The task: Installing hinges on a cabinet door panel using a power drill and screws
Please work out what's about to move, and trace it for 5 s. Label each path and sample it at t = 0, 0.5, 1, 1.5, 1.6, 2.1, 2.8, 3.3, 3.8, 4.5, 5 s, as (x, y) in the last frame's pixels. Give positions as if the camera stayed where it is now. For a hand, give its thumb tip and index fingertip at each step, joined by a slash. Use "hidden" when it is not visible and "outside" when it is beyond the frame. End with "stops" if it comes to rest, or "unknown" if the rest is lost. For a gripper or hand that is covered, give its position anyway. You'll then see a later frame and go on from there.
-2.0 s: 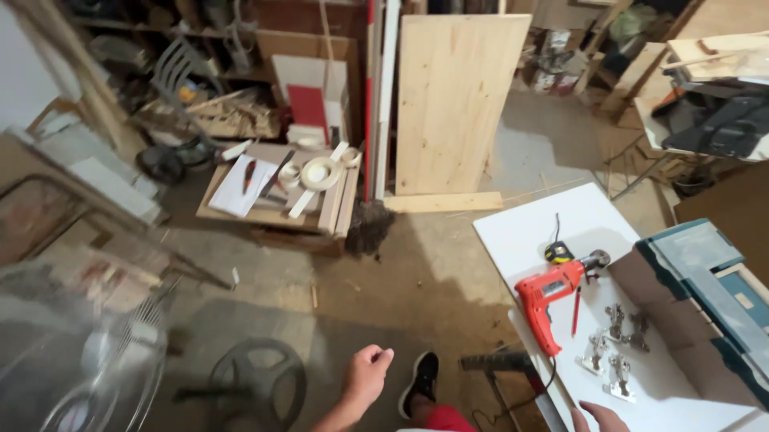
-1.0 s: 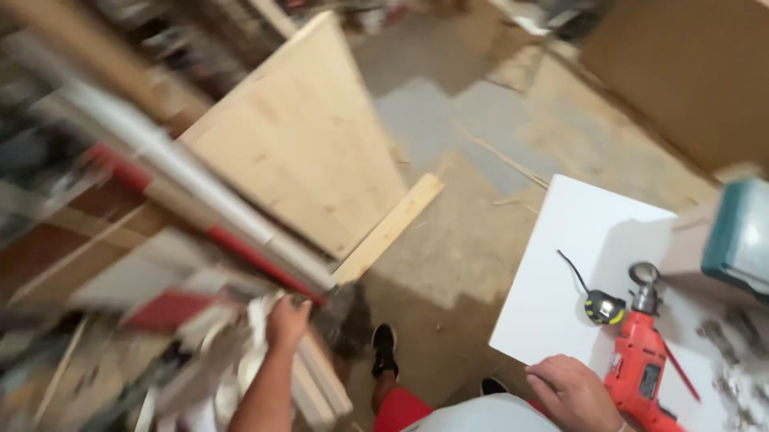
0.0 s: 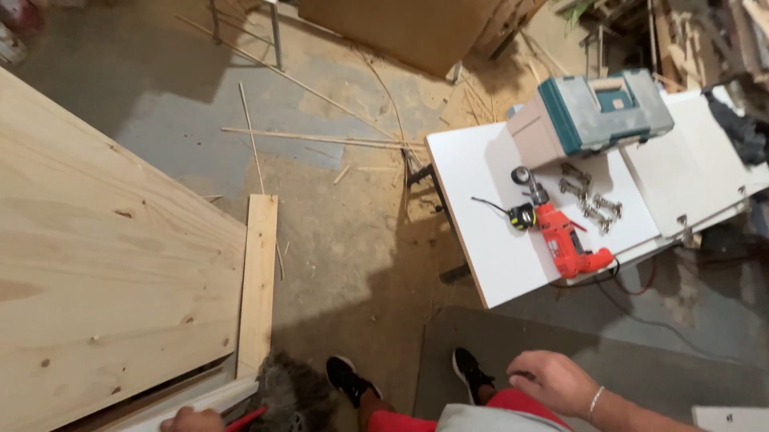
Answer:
long pale wooden strip: (226, 397) (312, 366) (550, 359) outside outside outside outside outside outside (757, 178) outside
left hand: (213, 426)/(215, 426) (289, 377)/(281, 372) (496, 370)/(489, 365) (650, 316)/(645, 320) (658, 296)/(652, 298) (738, 241)/(735, 232) outside outside (708, 190)/(692, 195) (686, 203)/(668, 211) (697, 201)/(680, 212)
right hand: (514, 378)/(510, 375) (536, 385)/(529, 374) (576, 377)/(564, 363) (678, 355)/(686, 352) (689, 350)/(701, 349) outside outside outside outside (749, 177)/(741, 169) (763, 173)/(754, 165)

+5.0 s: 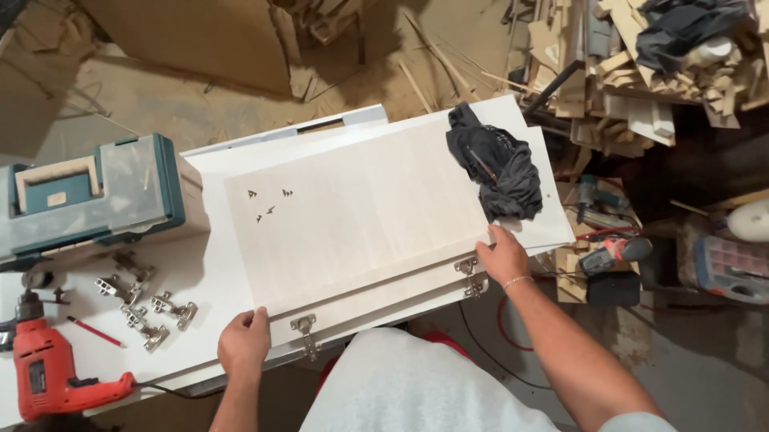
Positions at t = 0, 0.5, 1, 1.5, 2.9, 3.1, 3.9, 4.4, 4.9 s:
long pale wooden strip: (380, 275) (377, 285) (379, 285) (378, 284) (385, 283) (393, 282) (378, 283) (380, 298) (380, 298)
red corded power drill: (43, 370) (43, 370) (43, 370) (43, 370) (43, 370) (43, 370) (54, 354) (62, 356) outside
left hand: (259, 309)/(260, 319) (257, 325)/(258, 330) (292, 346)/(285, 311) (295, 343)/(288, 311) (263, 326)/(263, 333) (263, 326)/(266, 336) (72, 355)/(23, 372) (65, 364)/(11, 373) outside
right hand: (481, 243)/(490, 226) (490, 248)/(493, 233) (460, 284)/(459, 248) (461, 282)/(459, 249) (501, 244)/(506, 247) (503, 243)/(512, 250) (395, 299)/(390, 284) (355, 346)/(353, 333) (297, 426)/(287, 413)

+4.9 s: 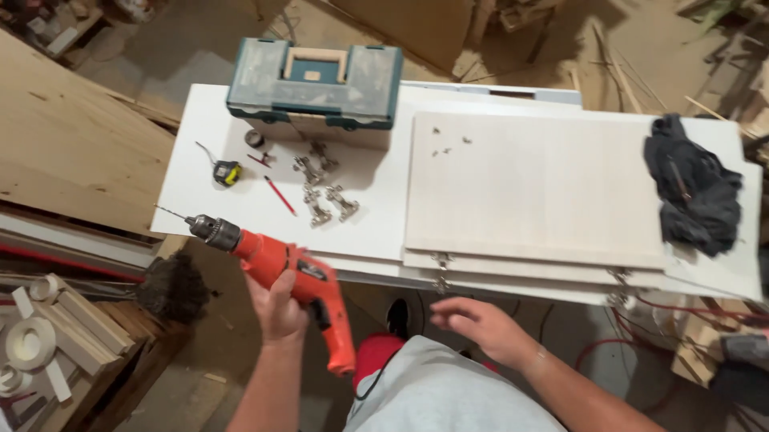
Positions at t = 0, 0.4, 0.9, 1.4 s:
red corded power drill: (288, 269) (491, 312) (658, 400) (677, 401)
left hand: (292, 274)/(260, 242) (472, 297)/(492, 279) (649, 325)/(648, 345) (695, 324)/(697, 349)
right hand: (451, 319)/(434, 309) (514, 376)/(500, 345) outside/(616, 428) outside/(618, 429)

